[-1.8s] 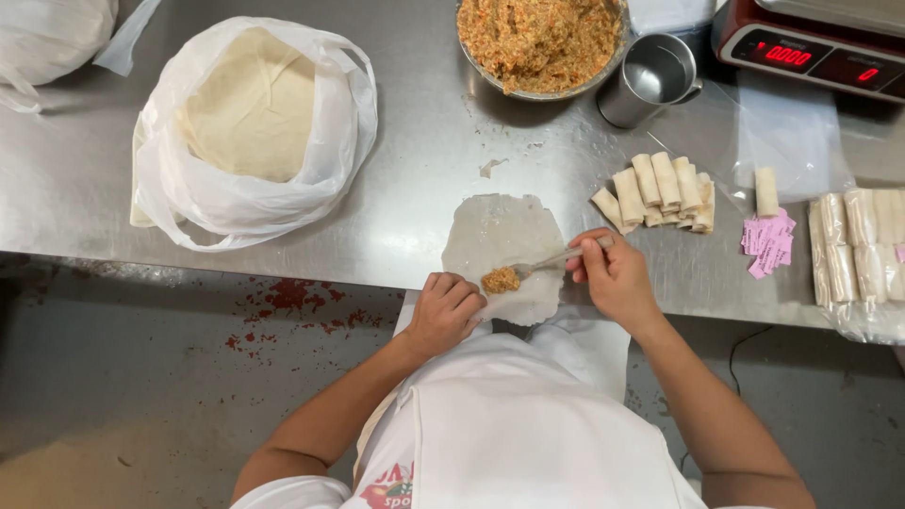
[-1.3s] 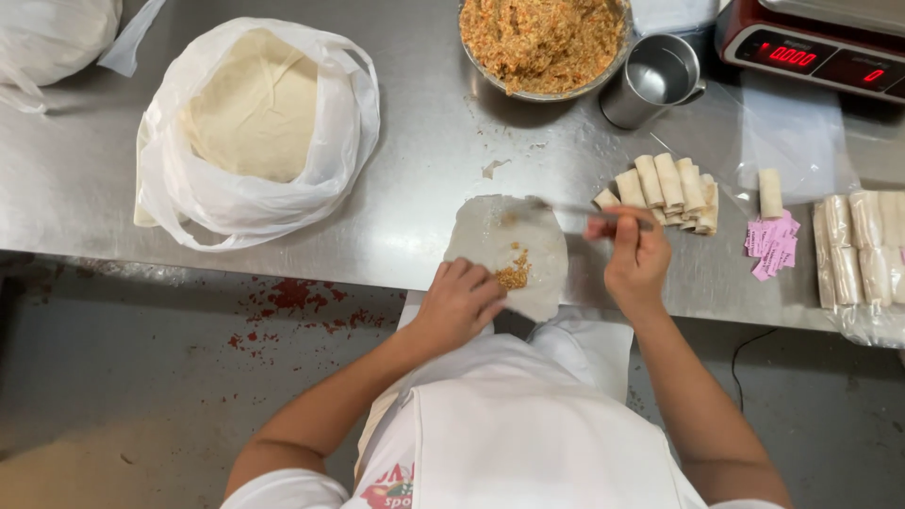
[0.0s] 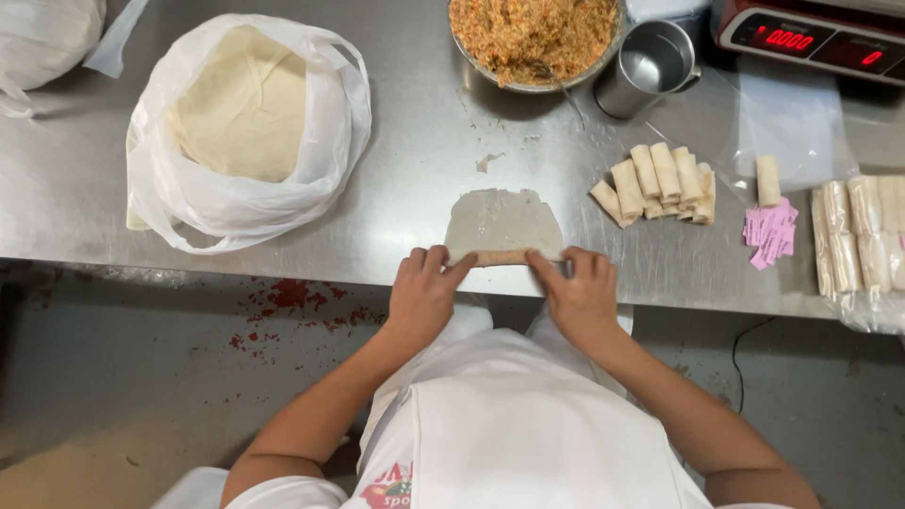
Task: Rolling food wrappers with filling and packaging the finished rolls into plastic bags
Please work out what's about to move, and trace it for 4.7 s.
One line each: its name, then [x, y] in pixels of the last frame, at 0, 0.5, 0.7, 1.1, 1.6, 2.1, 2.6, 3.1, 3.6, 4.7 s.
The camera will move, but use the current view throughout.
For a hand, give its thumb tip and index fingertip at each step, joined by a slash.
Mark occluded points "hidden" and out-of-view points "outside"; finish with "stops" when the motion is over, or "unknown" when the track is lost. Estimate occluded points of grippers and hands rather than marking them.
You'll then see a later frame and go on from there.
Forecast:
spring roll wrapper: [502, 238] [498, 229] [500, 230] [500, 230] [500, 219] [499, 213] [498, 212] [501, 210] [503, 206] [510, 255]
left hand: [450, 270]/[468, 257] [489, 265]/[499, 258] [490, 266]/[498, 255] [492, 252]/[498, 245] [483, 241]/[492, 228] [488, 214]/[492, 214] [463, 223]/[482, 223] [506, 116]/[536, 70] [488, 225]/[490, 207] [500, 262]/[493, 238]
right hand: [542, 275]/[533, 255] [501, 273]/[502, 255] [507, 272]/[506, 262] [518, 249]/[523, 244] [515, 239]/[514, 224] [514, 219]/[514, 211] [518, 222]/[512, 209] [520, 224]/[514, 201] [514, 222]/[517, 202] [530, 249]/[535, 249]

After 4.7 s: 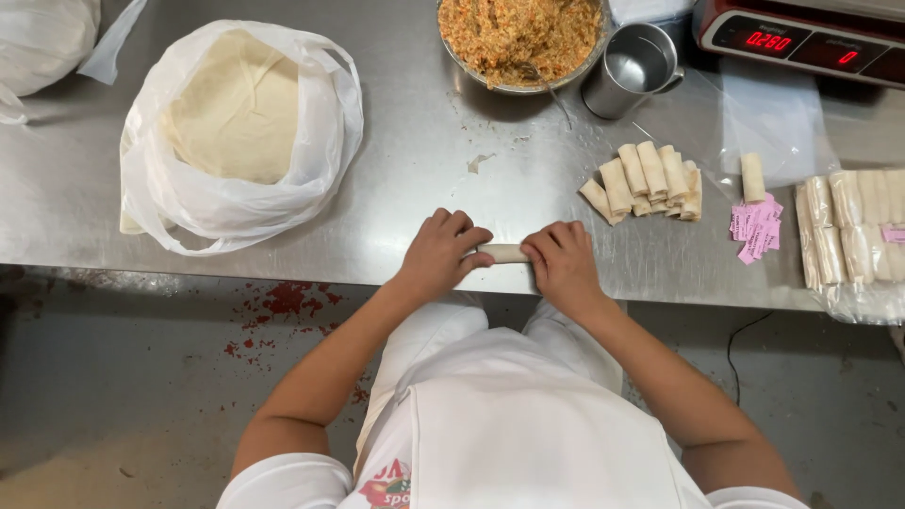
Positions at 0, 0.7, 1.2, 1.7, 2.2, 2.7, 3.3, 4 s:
spring roll wrapper: [503, 253] [631, 169] stops
spring roll wrapper: hidden hidden hidden [231, 108] [156, 143] [486, 240] [488, 233] [521, 226]
left hand: [494, 259]/[486, 237] [273, 131]/[265, 111] [272, 81]/[246, 70] [253, 55]/[258, 49] [117, 172]/[118, 156] [422, 188]/[453, 195] [556, 303]/[530, 250] [481, 235]/[494, 240]
right hand: [522, 246]/[528, 247] [612, 186]/[643, 178] [525, 244]/[522, 226] [527, 242]/[521, 228] [523, 242]/[516, 236] [522, 226]/[506, 220] [546, 244]/[550, 248] [571, 239]/[568, 239]

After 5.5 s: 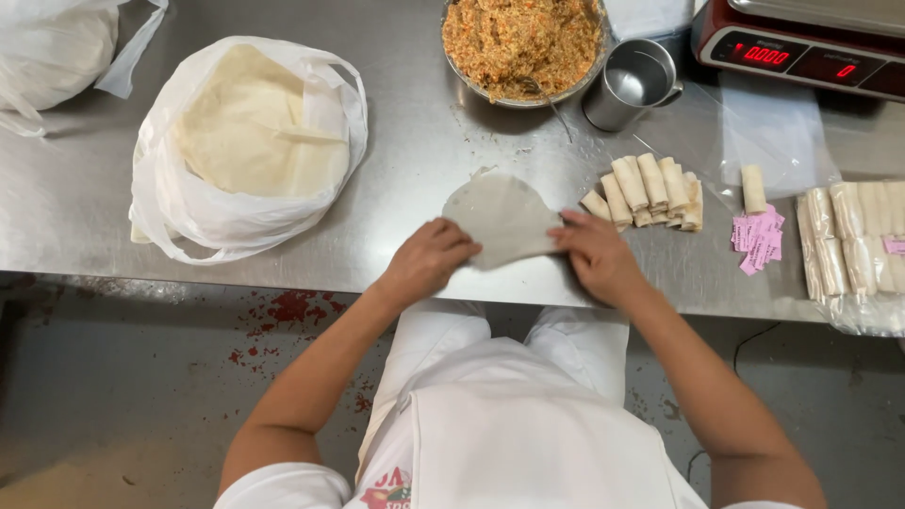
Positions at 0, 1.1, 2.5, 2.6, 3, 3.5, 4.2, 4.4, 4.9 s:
metal fork: [556, 110] [556, 110] [556, 110] [556, 110] [594, 54] [572, 146] [558, 111] stops
spring roll wrapper: [502, 221] [521, 236] [491, 251] [490, 249] [490, 249] [490, 249] [507, 229] [481, 225] [490, 234]
left hand: [475, 255]/[478, 250] [483, 206]/[485, 205] [475, 273]/[421, 238] [473, 278]/[437, 232] [472, 295]/[495, 298] [489, 303]/[489, 304] [490, 224]/[489, 215] [501, 262]/[496, 238] [465, 252]/[456, 249]
right hand: [567, 247]/[556, 249] [574, 198]/[569, 193] [482, 211]/[481, 170] [502, 169]/[527, 151] [629, 65]/[619, 55] [637, 121]/[610, 138] [545, 148]/[576, 94] [505, 256]/[507, 234] [534, 248]/[555, 257]

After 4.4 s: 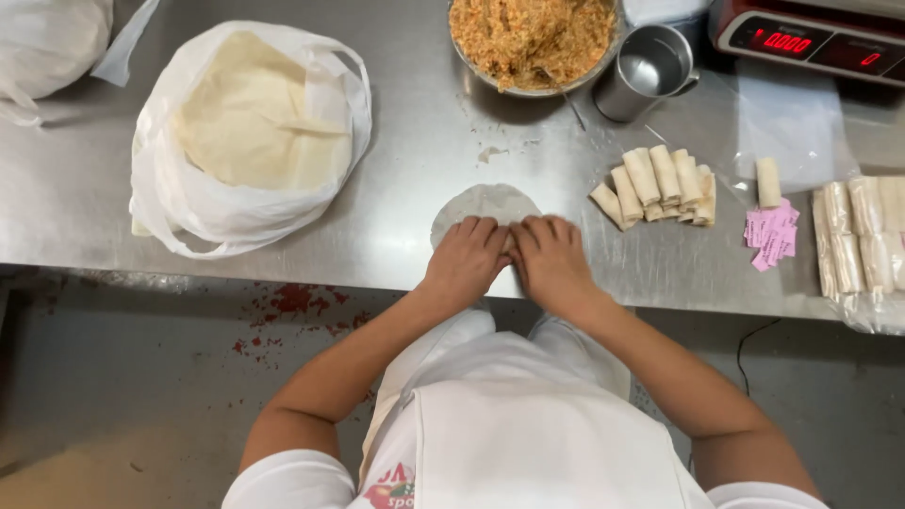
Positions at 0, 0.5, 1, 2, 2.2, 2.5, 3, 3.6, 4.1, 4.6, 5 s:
spring roll wrapper: [488, 219] [497, 228] [495, 227] [499, 221] [500, 219] [499, 213] [497, 201] [498, 178] [516, 254] [521, 226] [652, 164]
left hand: [508, 257]/[503, 233] [470, 248]/[462, 244] [445, 258]/[451, 253] [496, 245]/[497, 238] [489, 221]/[487, 217] [492, 242]/[496, 231] [486, 203]/[489, 201] [490, 191]/[484, 176] [511, 265]/[504, 245] [488, 232]/[490, 215] [309, 133]/[299, 138]
right hand: [512, 252]/[514, 229] [541, 243]/[562, 253] [556, 248]/[551, 238] [524, 241]/[528, 234] [521, 220]/[527, 218] [510, 236]/[511, 223] [501, 202]/[512, 199] [498, 186]/[503, 171] [531, 254]/[535, 242] [522, 235]/[532, 217] [619, 171]/[650, 158]

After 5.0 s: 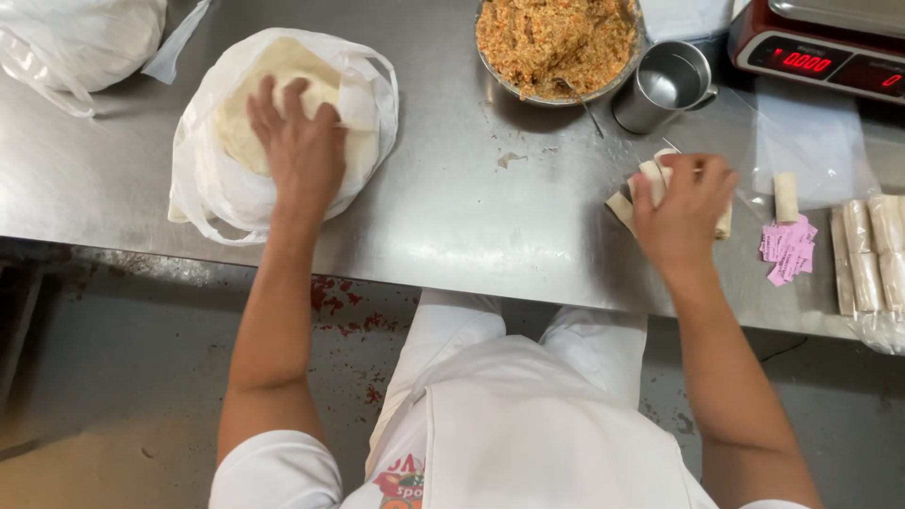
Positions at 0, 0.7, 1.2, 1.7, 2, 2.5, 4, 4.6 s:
metal fork: [585, 109] [585, 109] [585, 109] [585, 109] [585, 109] [585, 109] [625, 69] [576, 224]
spring roll wrapper: [294, 113] [571, 237] [575, 253] [512, 251] [503, 244] [514, 247] stops
left hand: [341, 127]/[332, 132] [533, 250]/[560, 221] [531, 257]/[533, 259] [461, 236]/[444, 214] [492, 285]/[520, 284] [507, 199]/[511, 203] [500, 290]/[505, 285] [510, 292]/[505, 295]
right hand: [636, 175]/[667, 162] [604, 208]/[600, 206] [614, 208]/[608, 208] [612, 162]/[622, 139] [620, 124]/[651, 80] [576, 226]/[573, 224] [648, 73]/[636, 64] [614, 199]/[596, 204]

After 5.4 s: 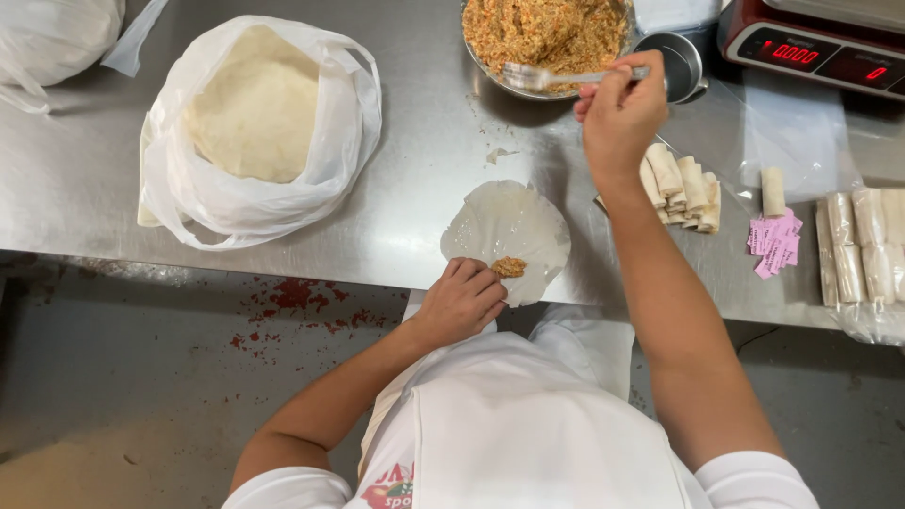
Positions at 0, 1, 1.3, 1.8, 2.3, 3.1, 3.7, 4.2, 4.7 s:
metal fork: [573, 78] [572, 239] [610, 69] [554, 102] stops
spring roll wrapper: [506, 240] [506, 240] [523, 221] [506, 228] [507, 229] [507, 216] [509, 214] [507, 205] [505, 196]
left hand: [504, 296]/[496, 296] [507, 294]/[500, 292] [509, 224]/[501, 218] [499, 265]/[496, 259] [469, 267]/[482, 251] [496, 256]/[505, 248] [492, 233]/[501, 229] [492, 207]/[501, 206] [490, 199]/[489, 196]
right hand: [622, 68]/[609, 68] [610, 218]/[597, 221] [654, 103]/[636, 82] [520, 275]/[521, 260] [537, 275]/[535, 251] [512, 262]/[510, 250] [523, 238]/[523, 232] [521, 206]/[527, 203] [520, 194]/[529, 192]

